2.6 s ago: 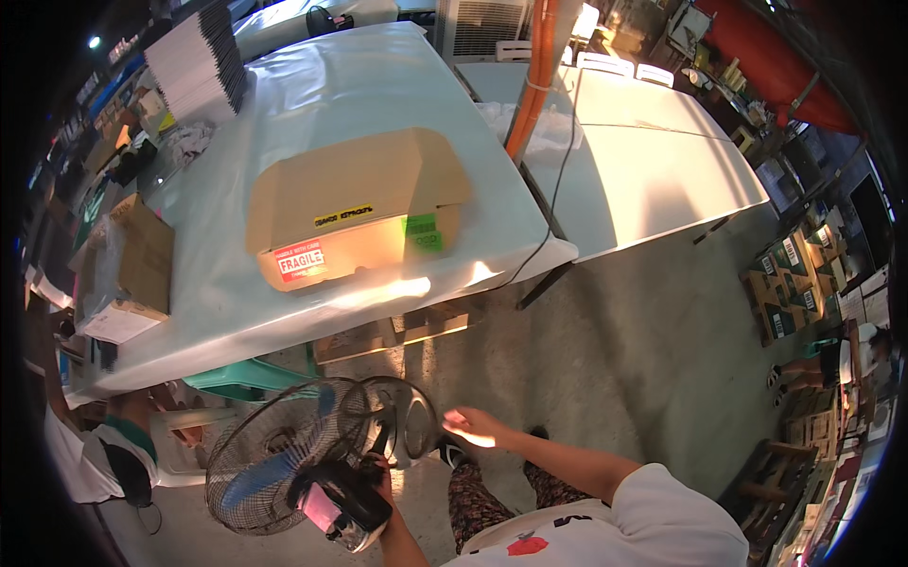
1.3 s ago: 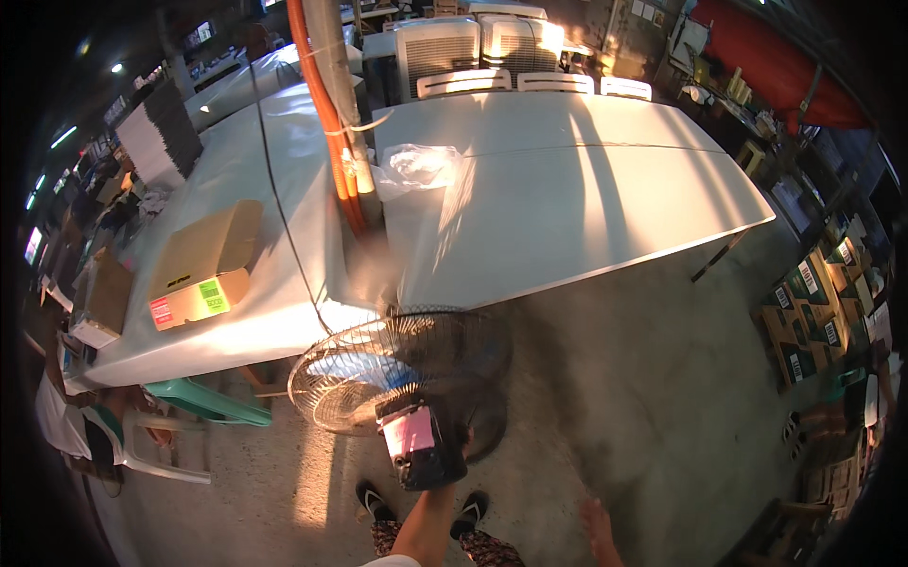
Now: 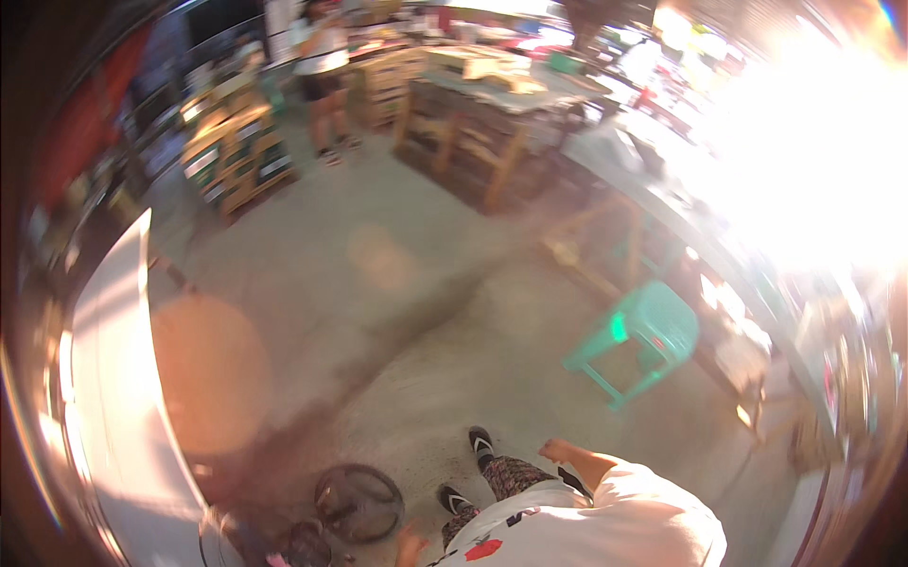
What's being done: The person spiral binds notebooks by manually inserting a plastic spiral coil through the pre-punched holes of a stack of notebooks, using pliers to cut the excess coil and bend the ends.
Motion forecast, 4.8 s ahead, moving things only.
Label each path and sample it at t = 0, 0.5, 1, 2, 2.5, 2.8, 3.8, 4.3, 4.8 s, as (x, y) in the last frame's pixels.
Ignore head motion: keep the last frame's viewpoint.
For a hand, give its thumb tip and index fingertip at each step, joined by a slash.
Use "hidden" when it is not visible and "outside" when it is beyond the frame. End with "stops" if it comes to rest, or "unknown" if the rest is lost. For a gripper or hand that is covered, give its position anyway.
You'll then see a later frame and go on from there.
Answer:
blue spiral notebook: hidden (742, 234) (742, 234) (724, 247) (714, 251) (711, 254) (739, 242) (746, 214) (743, 226)
left hand: (414, 532)/(411, 526) (622, 395)/(615, 383) (618, 334)/(616, 331) (684, 237)/(678, 237) (682, 234)/(678, 233) (683, 234)/(679, 232) (719, 219)/(713, 211) (678, 219)/(681, 206) (683, 215)/(680, 208)
right hand: (535, 462)/(543, 461) (598, 400)/(577, 414) (744, 333)/(736, 322) (741, 297)/(742, 292) (745, 287)/(747, 280) (744, 276)/(759, 267) (752, 253)/(752, 257) (757, 223)/(763, 219) (733, 202)/(733, 198)

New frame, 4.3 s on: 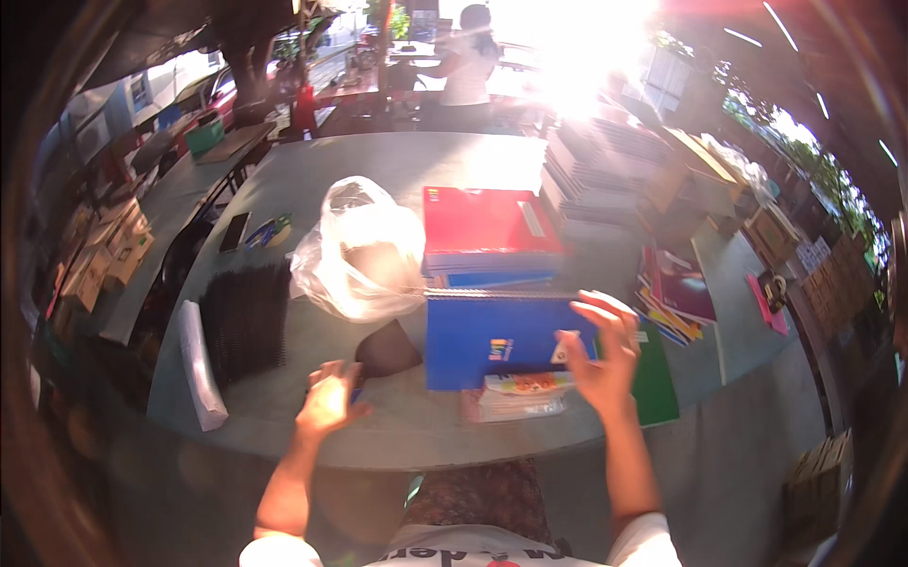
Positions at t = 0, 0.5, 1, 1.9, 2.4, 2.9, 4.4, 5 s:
blue spiral notebook: (508, 337) (518, 343) (509, 347) (503, 357) (507, 364) (534, 360) (646, 367) (646, 367)
blue-handled pliers: (352, 386) (355, 398) (415, 342) (405, 349) (430, 393) (405, 296) (364, 397) (358, 408)
stack of unbound punched notebooks: (490, 223) (490, 223) (490, 223) (490, 223) (490, 223) (490, 223) (495, 224) (488, 252)
left hand: (361, 408)/(354, 366) (358, 415)/(346, 399) (420, 360)/(416, 348) (407, 361)/(387, 359) (421, 356)/(450, 369) (406, 302)/(406, 301) (372, 411)/(349, 391) (430, 318)/(407, 271)
right hand: (559, 336)/(576, 310) (451, 311)/(448, 290) (434, 313)/(416, 287) (430, 330)/(405, 328) (434, 326)/(438, 313) (430, 331)/(419, 327) (450, 268)/(428, 253) (484, 299)/(463, 284)

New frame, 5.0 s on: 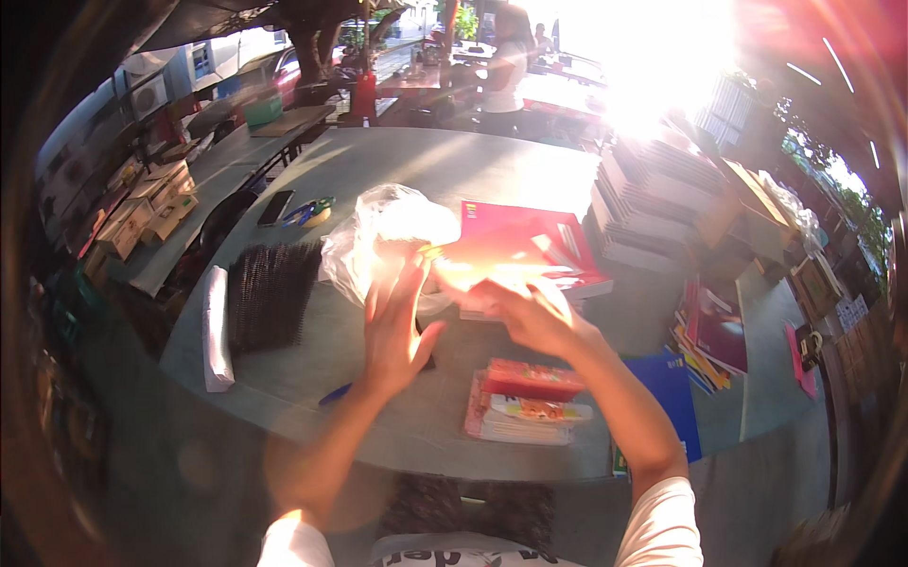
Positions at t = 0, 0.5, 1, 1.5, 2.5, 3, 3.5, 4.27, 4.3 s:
stack of unbound punched notebooks: (511, 265) (598, 309) (557, 339) (549, 359) (548, 380) (554, 346) (557, 340) stops
white-backed notebook: hidden (588, 325) (550, 355) (548, 369) (541, 391) (547, 381) (551, 377) stops
black spiral coil: hidden hidden hidden hidden (288, 441) (351, 430) (355, 428) (339, 364) (335, 362)
left hand: (439, 325)/(421, 274) (521, 324)/(515, 287) (487, 366)/(485, 331) (404, 321)/(418, 320) (275, 320)/(287, 305) (426, 362)/(423, 343) (442, 363)/(432, 347) (424, 355)/(417, 339) (423, 356)/(416, 345)
right hand: (499, 314)/(478, 296) (616, 370)/(623, 342) (596, 400)/(596, 378) (654, 367)/(641, 336) (496, 382)/(486, 367) (472, 353)/(472, 338) (448, 354)/(469, 337) (454, 347)/(459, 332) (455, 348)/(460, 333)

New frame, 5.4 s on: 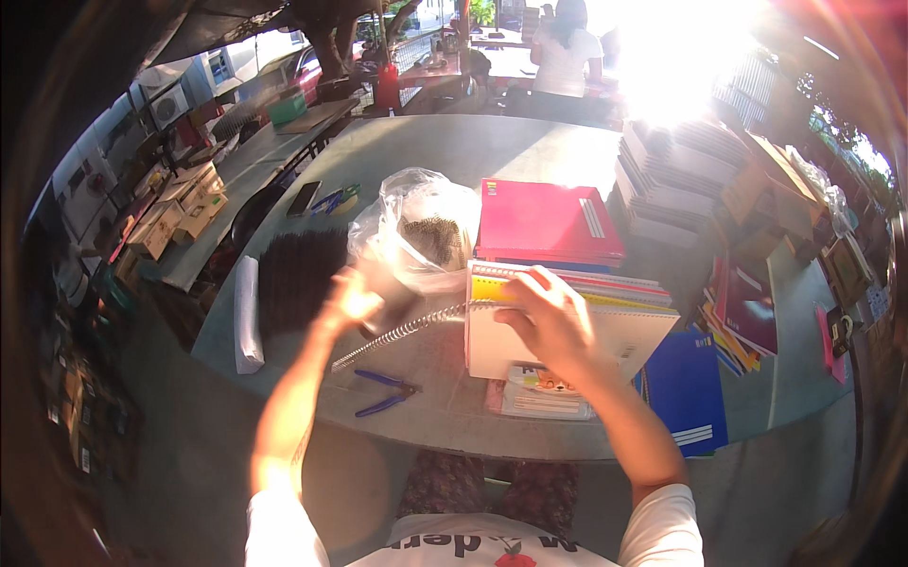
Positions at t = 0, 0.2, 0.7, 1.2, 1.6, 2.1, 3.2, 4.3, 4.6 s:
black rubber pad: (389, 302) (284, 227) (458, 338) (449, 325) (467, 365) (488, 358) (497, 332) (481, 342) (467, 318)
white-backed notebook: (570, 342) (568, 340) (563, 345) (558, 349) (560, 349) (558, 340) (577, 349) (564, 359) (558, 355)
black spiral coil: (411, 326) (411, 326) (380, 337) (369, 333) (391, 353) (383, 343) (467, 293) (426, 309) (472, 320)
left hand: (373, 297)/(370, 251) (256, 241)/(224, 212) (432, 341)/(433, 313) (434, 337)/(431, 305) (450, 373)/(477, 349) (460, 362)/(488, 337) (473, 344)/(487, 309) (456, 337)/(464, 307) (478, 343)/(491, 314)
right hand: (502, 314)/(508, 294) (541, 317)/(559, 310) (527, 332)/(529, 326) (532, 337)/(531, 324) (540, 329)/(539, 323) (535, 330)/(531, 319) (644, 352)/(648, 329) (613, 362)/(621, 335) (618, 368)/(619, 338)

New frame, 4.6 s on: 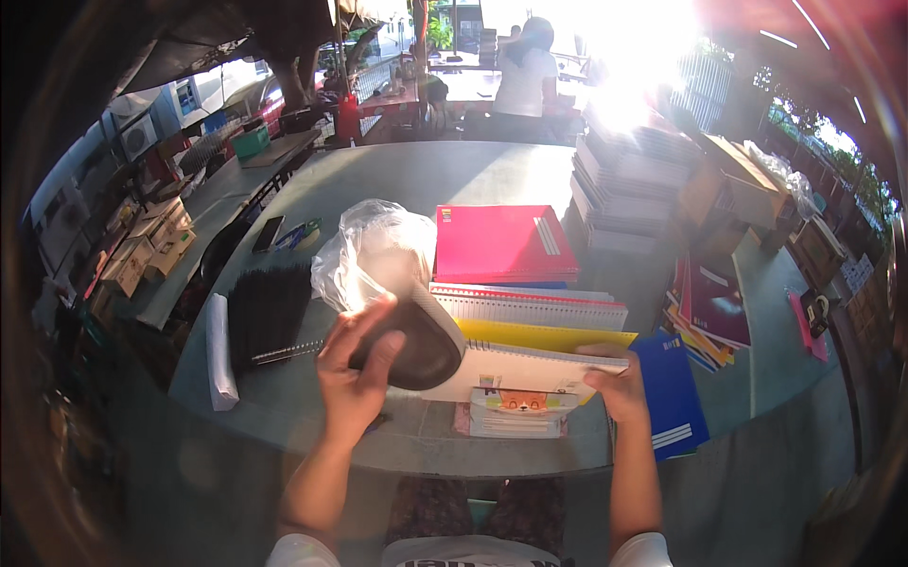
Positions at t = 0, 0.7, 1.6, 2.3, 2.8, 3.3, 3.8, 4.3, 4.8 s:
black rubber pad: (411, 344) (468, 370) (484, 339) (547, 352) (399, 425) (391, 425) stops
white-backed notebook: (518, 373) (527, 375) (527, 369) (505, 374) (504, 378) (526, 380) (518, 375) (500, 366) (500, 360)
black spiral coil: (426, 346) (444, 340) (529, 347) (467, 345) (488, 360) (510, 369) (515, 354) (511, 340) (512, 330)
left hand: (434, 368)/(443, 339) (445, 363)/(458, 334) (456, 345)/(466, 314) (547, 373)/(566, 348) (381, 412)/(377, 397) (511, 375)/(520, 362) (546, 375)/(548, 350) (609, 379)/(603, 371) (601, 375)/(613, 357)
right hand: (580, 379)/(579, 350) (568, 372)/(572, 354) (565, 367)/(567, 352) (612, 343)/(589, 331) (576, 358)/(567, 344) (574, 371)/(575, 355) (582, 367)/(576, 355) (589, 374)/(580, 380) (584, 370)/(579, 366)

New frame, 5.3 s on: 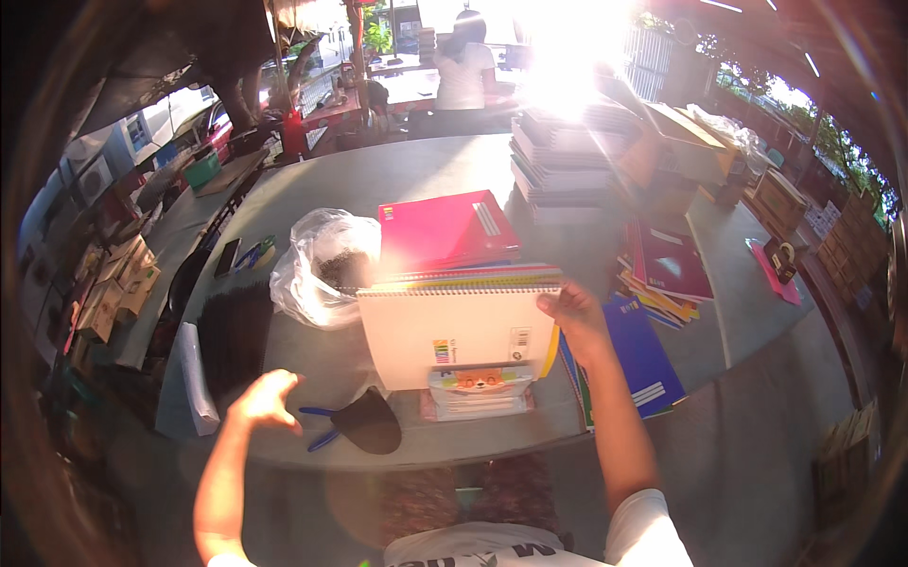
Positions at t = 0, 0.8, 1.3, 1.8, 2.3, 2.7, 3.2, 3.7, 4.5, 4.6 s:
blue-handled pliers: (324, 424) (402, 450) (345, 357) (341, 352) (358, 351) (324, 336) (295, 251) (335, 362) (295, 365) (298, 370)
white-backed notebook: (457, 332) (472, 338) (472, 337) (467, 347) (477, 352) (471, 346) (467, 348) (465, 350) (656, 326) (627, 385)
black spiral coil: (457, 291) (473, 290) (471, 293) (467, 310) (482, 319) (478, 314) (473, 320) (470, 323) hidden hidden
left hand: (297, 428)/(298, 383) (412, 458)/(409, 445) (365, 374)/(368, 366) (364, 363)/(353, 359) (386, 369)/(380, 362) (365, 337)/(367, 342) (318, 262)/(315, 259) (358, 368)/(377, 376) (297, 369)/(301, 361) (303, 373)/(305, 367)
right hand: (538, 301)/(533, 286) (433, 311)/(434, 295) (379, 301)/(367, 289) (375, 331)/(355, 324) (388, 326)/(391, 317) (387, 330)/(383, 318) (385, 330)/(386, 321) (379, 331)/(389, 327) (723, 319)/(711, 308) (700, 360)/(693, 352)

